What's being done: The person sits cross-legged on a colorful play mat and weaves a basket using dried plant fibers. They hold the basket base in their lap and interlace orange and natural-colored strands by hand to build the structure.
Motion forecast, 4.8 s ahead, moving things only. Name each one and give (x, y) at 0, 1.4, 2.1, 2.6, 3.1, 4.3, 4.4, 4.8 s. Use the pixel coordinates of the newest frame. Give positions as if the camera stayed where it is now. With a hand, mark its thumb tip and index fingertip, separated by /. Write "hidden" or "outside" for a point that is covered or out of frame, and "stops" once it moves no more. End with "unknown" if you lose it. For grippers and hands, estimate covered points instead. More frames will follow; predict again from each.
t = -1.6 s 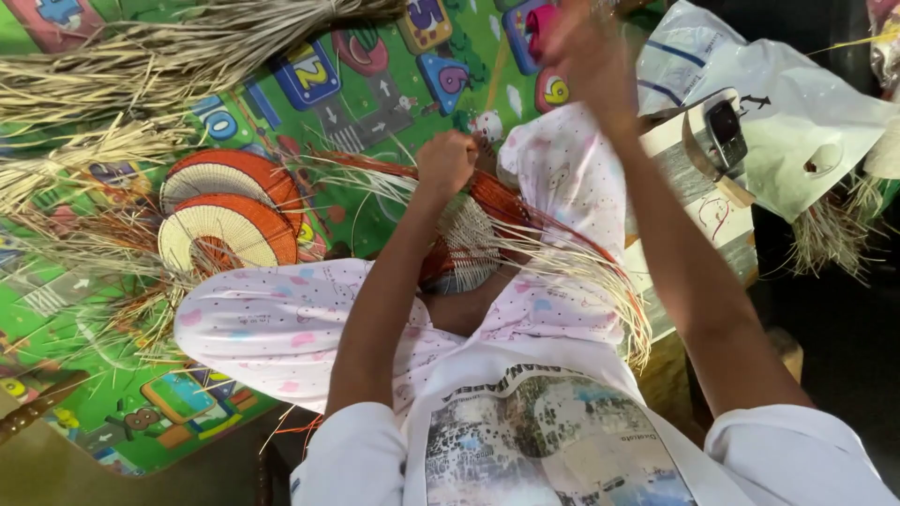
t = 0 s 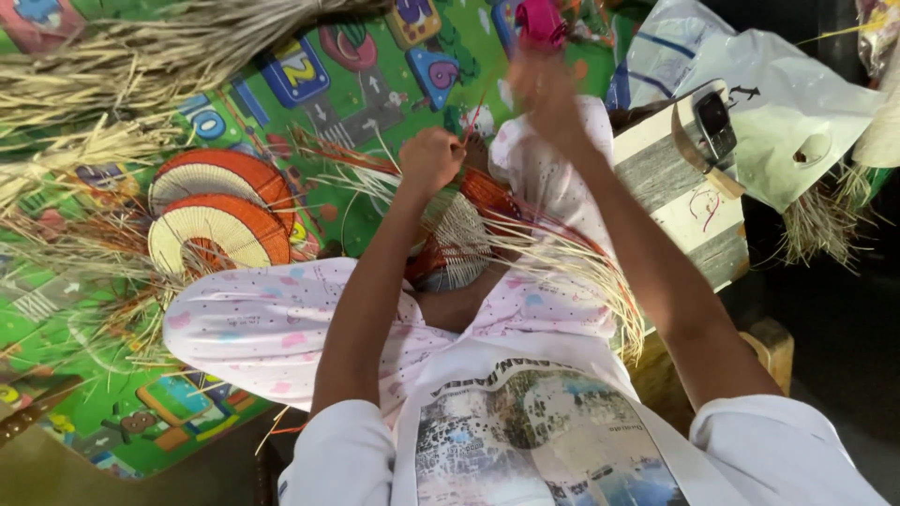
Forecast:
partly woven orange and cream basket with loose strands: (464, 225) (442, 225) (438, 223) (440, 223) (442, 235) (423, 190) (427, 195) (445, 223)
left hand: (465, 147)/(459, 150) (391, 254)/(390, 262) (403, 226)/(391, 229) (416, 253)/(417, 258) (400, 263)/(404, 267) (343, 404)/(338, 408) (353, 412)/(345, 423) (388, 206)/(377, 205)
right hand: (546, 89)/(534, 84) (433, 178)/(427, 156) (409, 213)/(411, 222) (386, 199)/(402, 200) (384, 190)/(376, 169) (382, 247)/(366, 232) (390, 252)/(368, 227) (474, 182)/(474, 186)

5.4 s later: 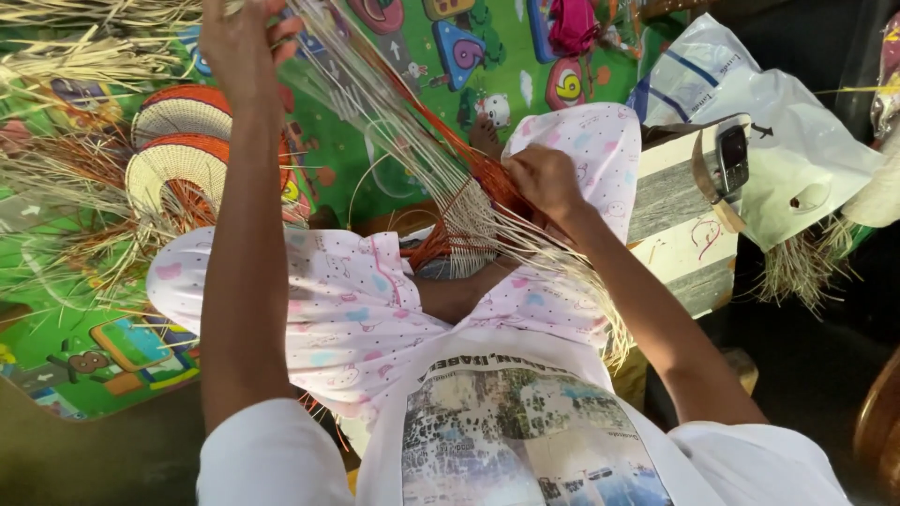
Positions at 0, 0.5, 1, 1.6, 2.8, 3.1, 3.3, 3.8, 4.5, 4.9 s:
left hand: (280, 4)/(265, 14) (426, 206)/(430, 192) (429, 199)/(423, 197) (432, 195)/(428, 190) (439, 181)/(433, 177) (438, 183)/(432, 184) (438, 186)/(434, 184) (443, 182)/(432, 181) (446, 179)/(441, 172) (454, 183)/(434, 178)
right hand: (506, 165)/(509, 174) (459, 167)/(440, 158) (415, 183)/(442, 175) (433, 177)/(444, 168) (445, 187)/(445, 164) (429, 188)/(436, 163) (440, 185)/(448, 163) (449, 193)/(458, 181) (439, 166)/(457, 159) (432, 168)/(446, 153)

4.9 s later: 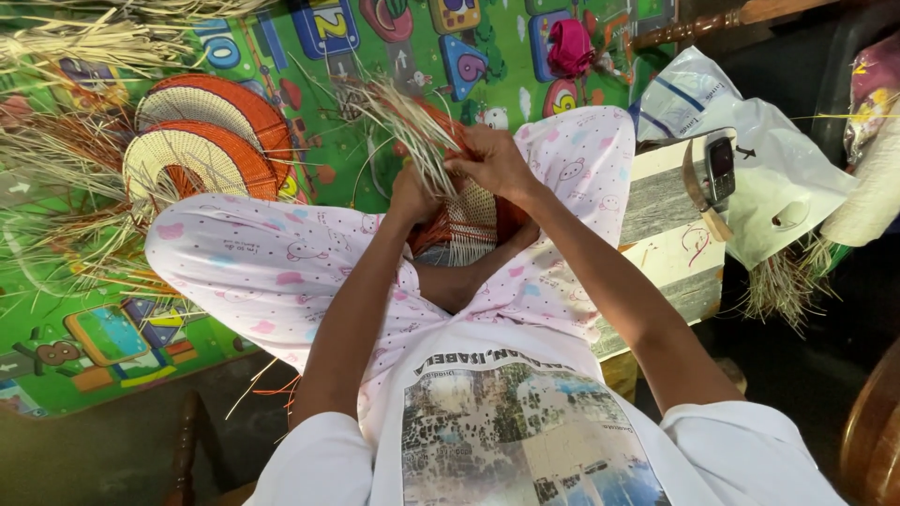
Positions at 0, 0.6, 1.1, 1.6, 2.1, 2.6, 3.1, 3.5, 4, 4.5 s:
left hand: (460, 186)/(440, 182) (461, 189)/(441, 170) (463, 191)/(458, 183) (465, 186)/(456, 182) (457, 181)/(446, 177) (469, 188)/(465, 181) (464, 192)/(460, 184) (463, 166)/(462, 167) (469, 163)/(472, 163) (468, 162)/(475, 168)
right hand: (443, 167)/(457, 154) (458, 163)/(470, 155) (462, 168)/(472, 156) (460, 167)/(464, 151) (465, 163)/(487, 151) (475, 179)/(475, 163) (474, 170)/(486, 151) (467, 181)/(469, 171) (471, 174)/(476, 159) (472, 172)/(482, 160)

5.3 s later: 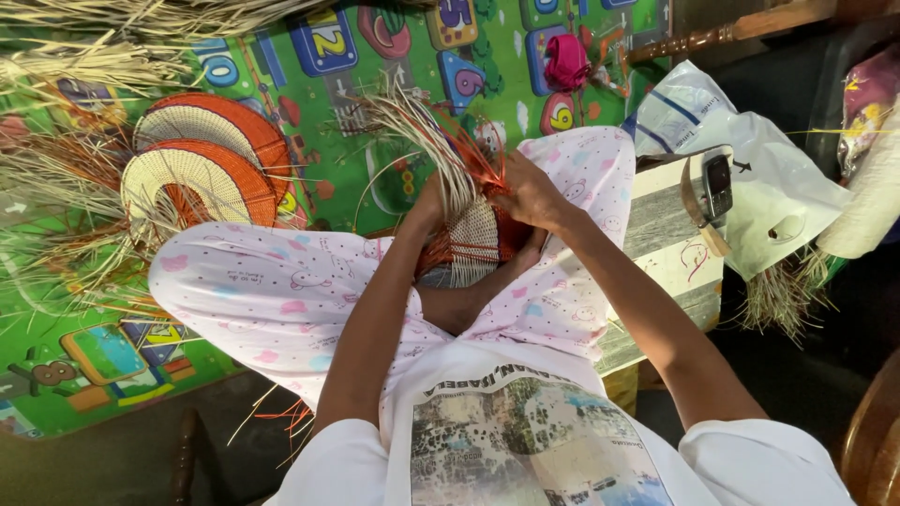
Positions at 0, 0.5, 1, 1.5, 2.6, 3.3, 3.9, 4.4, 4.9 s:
left hand: (471, 177)/(474, 182) (472, 175)/(473, 181) (465, 177)/(465, 183) (465, 172)/(464, 179) (465, 178)/(462, 187) (460, 179)/(454, 192) (449, 126)/(445, 133) (436, 85)/(445, 103) (397, 34)/(406, 31)
right hand: (478, 193)/(482, 183) (482, 193)/(492, 187) (481, 183)/(487, 181) (476, 163)/(473, 164) (485, 167)/(486, 166) (489, 169)/(488, 165) (483, 226)/(480, 196) (486, 208)/(489, 208) (577, 201)/(565, 213)

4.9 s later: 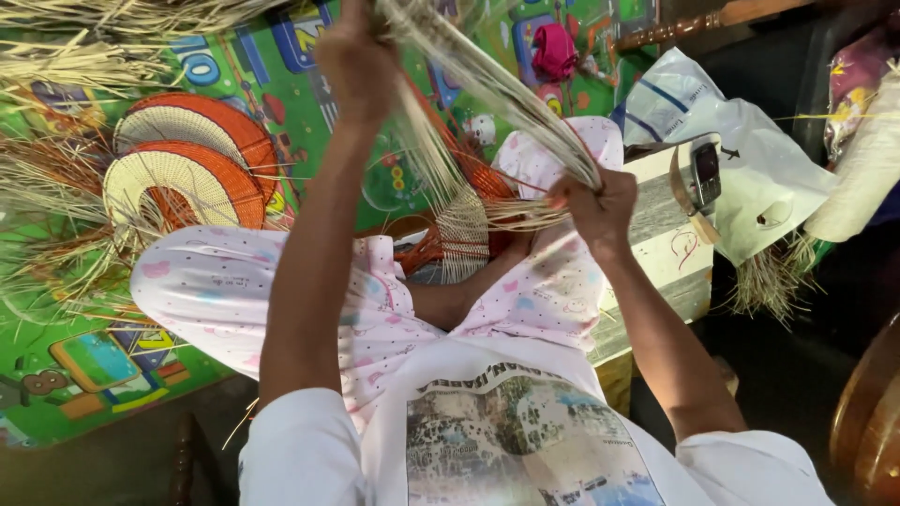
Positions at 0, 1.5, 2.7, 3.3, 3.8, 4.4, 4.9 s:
partly woven orange and cream basket with loose strands: (464, 228) (497, 223) (474, 209) (459, 206) (463, 212) (467, 206) (465, 202)
left hand: (371, 16)/(380, 12) outside/(617, 24) (470, 106)/(475, 93) (473, 150)/(468, 136) (462, 147)/(468, 141) (482, 137)/(478, 136) (474, 142)/(468, 144)
right hand: (561, 187)/(549, 199) (737, 133)/(697, 159) (717, 315)/(720, 318) (474, 139)/(469, 136) (488, 80)/(480, 85) (570, 48)/(540, 51) (474, 154)/(472, 141)

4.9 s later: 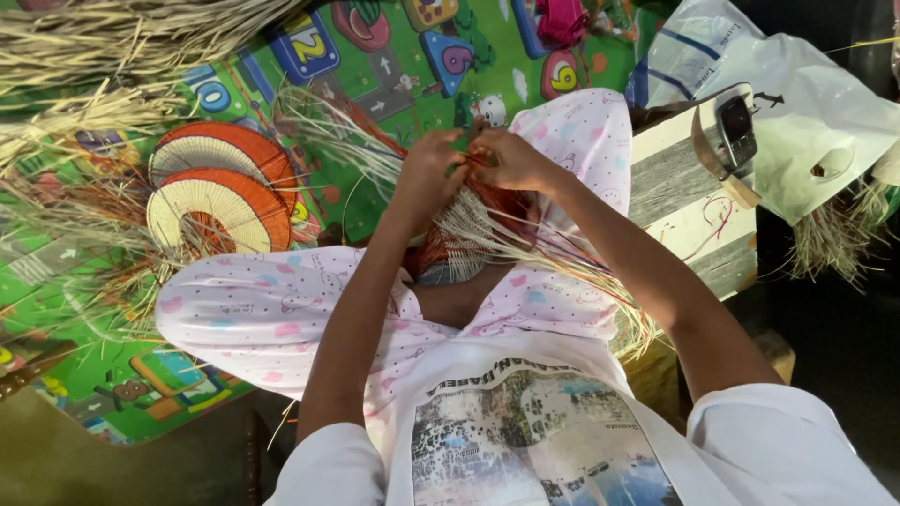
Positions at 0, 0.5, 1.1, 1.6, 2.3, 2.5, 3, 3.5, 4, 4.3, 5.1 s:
partly woven orange and cream basket with loose strands: (467, 222) (464, 221) (463, 216) (466, 224) (458, 216) (461, 223) (448, 230) (452, 230) (468, 240) (459, 235) (447, 235)
left hand: (468, 161)/(463, 164) (460, 134)/(452, 135) (470, 148)/(464, 144) (460, 160)/(447, 165) (411, 252)/(394, 253) (409, 260)/(390, 260) (123, 327)/(126, 299) (369, 442)/(364, 425) (431, 165)/(430, 185) (400, 187)/(385, 196) (422, 230)/(424, 223)
right hand: (469, 174)/(467, 159) (462, 183)/(457, 157) (532, 39)/(547, 19) (469, 165)/(459, 157) (419, 247)/(408, 239) (431, 286)/(407, 276) (407, 278)/(390, 275) (423, 272)/(405, 254) (475, 183)/(481, 194) (476, 176)/(473, 177) (471, 183)/(438, 176)

